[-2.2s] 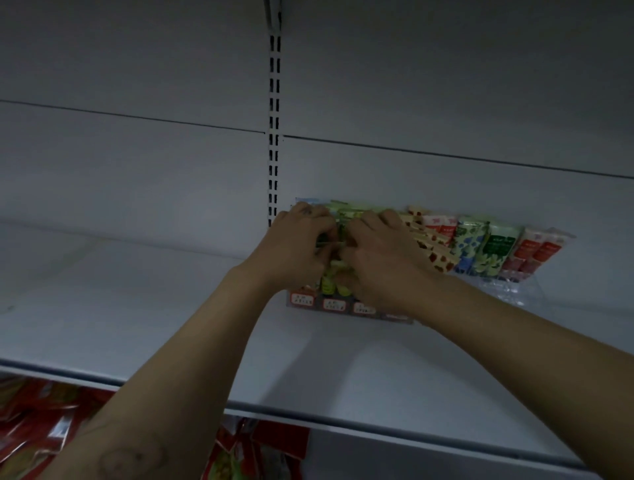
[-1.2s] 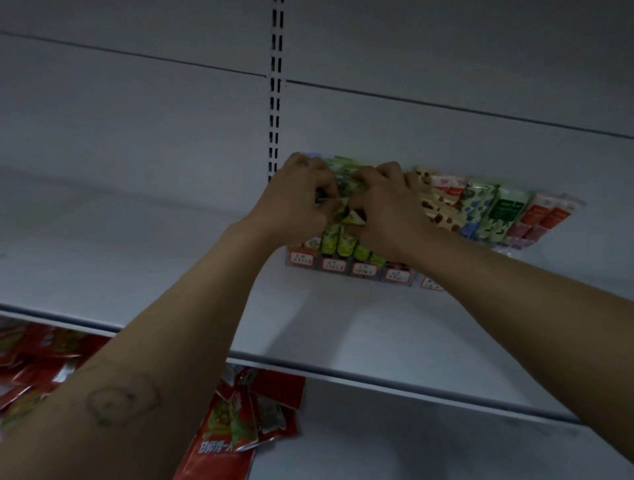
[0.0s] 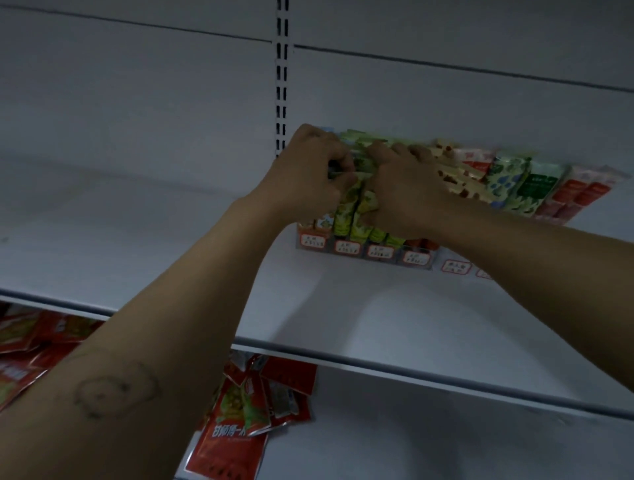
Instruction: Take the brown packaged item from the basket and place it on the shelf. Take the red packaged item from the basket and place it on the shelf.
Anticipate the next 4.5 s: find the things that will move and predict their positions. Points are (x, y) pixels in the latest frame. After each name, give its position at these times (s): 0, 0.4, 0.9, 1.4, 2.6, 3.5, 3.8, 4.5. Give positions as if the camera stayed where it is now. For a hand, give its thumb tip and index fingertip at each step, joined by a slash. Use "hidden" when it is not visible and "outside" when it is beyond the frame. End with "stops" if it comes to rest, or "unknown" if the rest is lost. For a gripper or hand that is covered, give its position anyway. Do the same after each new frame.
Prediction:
left hand: (352, 174)/(347, 178) (354, 175)/(348, 180) (343, 190)/(350, 173) (451, 360)/(429, 282) outside outside outside outside
right hand: (359, 211)/(364, 188) (357, 204)/(371, 187) (387, 180)/(388, 141) (482, 376)/(506, 282) outside outside outside outside

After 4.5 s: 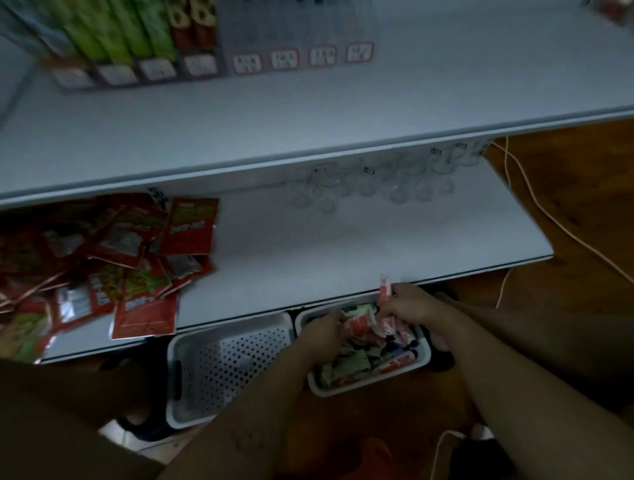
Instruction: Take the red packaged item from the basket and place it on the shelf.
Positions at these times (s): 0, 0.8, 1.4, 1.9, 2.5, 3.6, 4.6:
red and pink hand cream tube: (361, 324) (336, 207) (315, 28) outside outside outside outside
red and pink hand cream tube: (386, 304) (364, 222) (353, 32) outside outside outside outside
left hand: (345, 329)/(346, 316) (353, 211)/(340, 218) outside outside outside outside outside
right hand: (379, 312)/(385, 314) (358, 216)/(350, 209) outside outside outside outside outside

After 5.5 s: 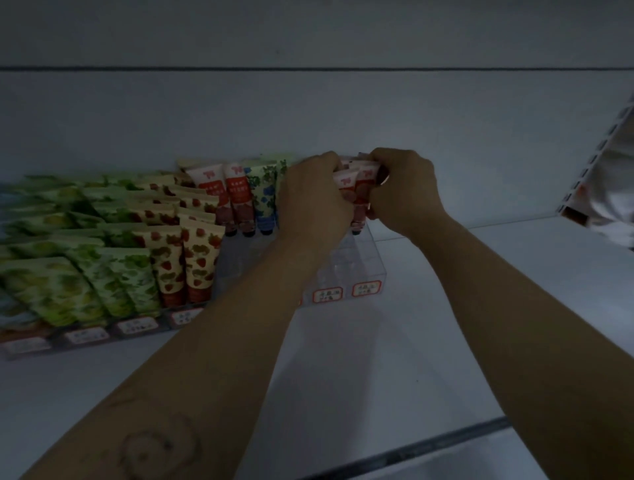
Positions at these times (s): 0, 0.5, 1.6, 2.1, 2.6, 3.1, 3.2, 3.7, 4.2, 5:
red and pink hand cream tube: (346, 193) (346, 192) (337, 202) stops
red and pink hand cream tube: hidden hidden hidden hidden hidden outside outside outside outside (344, 241)
red and pink hand cream tube: hidden hidden hidden hidden hidden outside outside outside outside (409, 210)
left hand: (339, 198)/(347, 187) (347, 194)/(354, 187) outside outside outside outside outside outside outside (350, 206)/(351, 201)
right hand: (363, 187)/(359, 177) (363, 182)/(360, 175) outside outside outside outside outside outside outside (404, 196)/(406, 185)

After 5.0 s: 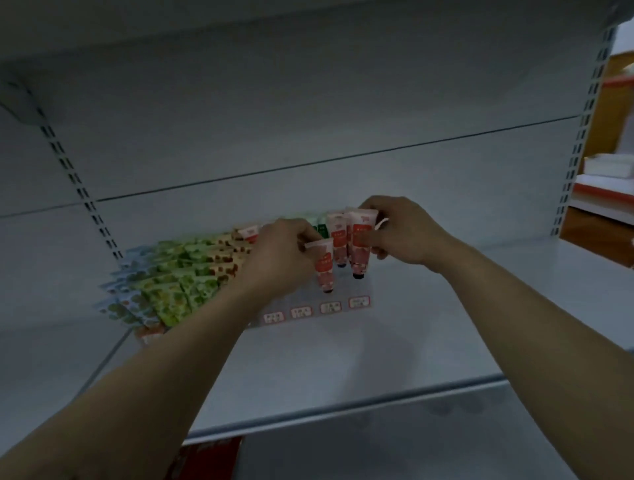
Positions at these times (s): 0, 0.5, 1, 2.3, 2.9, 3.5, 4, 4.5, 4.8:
red and pink hand cream tube: (323, 264) (343, 245) (343, 248) (344, 249) (339, 247) stops
left hand: (322, 243)/(322, 240) (338, 230)/(336, 232) (350, 242)/(345, 230) (340, 240)/(341, 235) (337, 281)/(330, 254) outside outside outside outside
right hand: (355, 235)/(357, 228) (366, 234)/(360, 229) (365, 229)/(359, 225) (359, 235)/(357, 229) (350, 279)/(353, 225) outside outside outside outside

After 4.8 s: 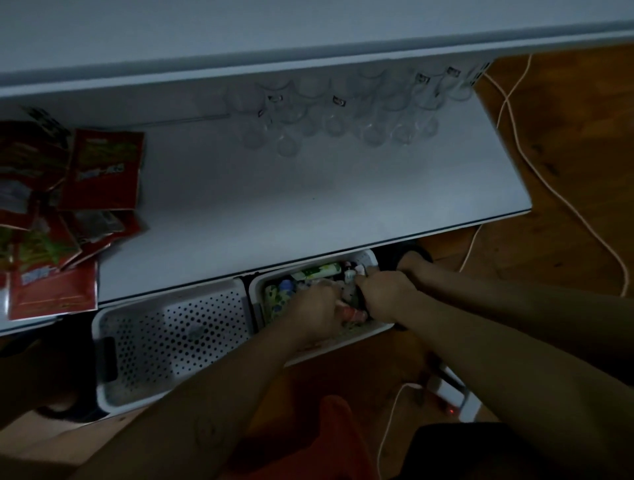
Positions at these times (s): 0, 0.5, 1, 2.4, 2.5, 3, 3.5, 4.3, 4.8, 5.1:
red and pink hand cream tube: (349, 314) (316, 298) (317, 291) hidden hidden outside outside outside outside outside
red and pink hand cream tube: (361, 280) hidden hidden hidden hidden outside outside outside outside outside
left hand: (345, 307)/(338, 302) (316, 288)/(304, 294) (302, 279)/(308, 271) unknown
right hand: (370, 301)/(356, 272) (349, 301)/(365, 273) (347, 302)/(363, 267) unknown

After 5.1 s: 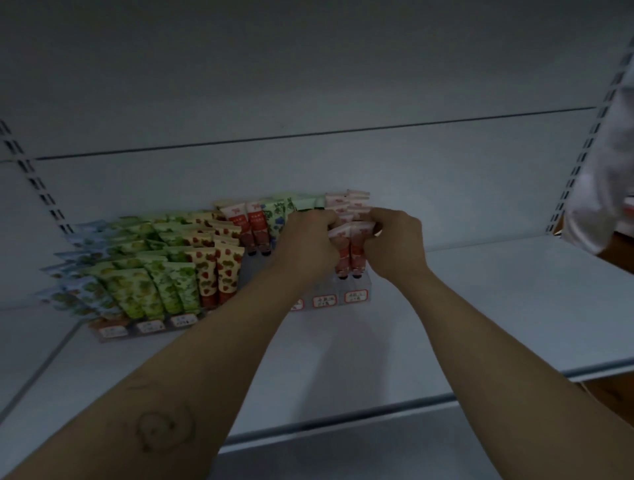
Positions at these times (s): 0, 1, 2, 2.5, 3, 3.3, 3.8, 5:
red and pink hand cream tube: hidden hidden hidden hidden hidden outside outside (324, 266)
red and pink hand cream tube: hidden hidden outside outside outside outside outside (387, 241)
left hand: (338, 240)/(335, 241) (323, 393)/(315, 350) outside outside outside outside outside (333, 252)/(316, 244)
right hand: (370, 234)/(359, 231) (353, 401)/(358, 346) outside outside outside outside outside (378, 207)/(382, 210)

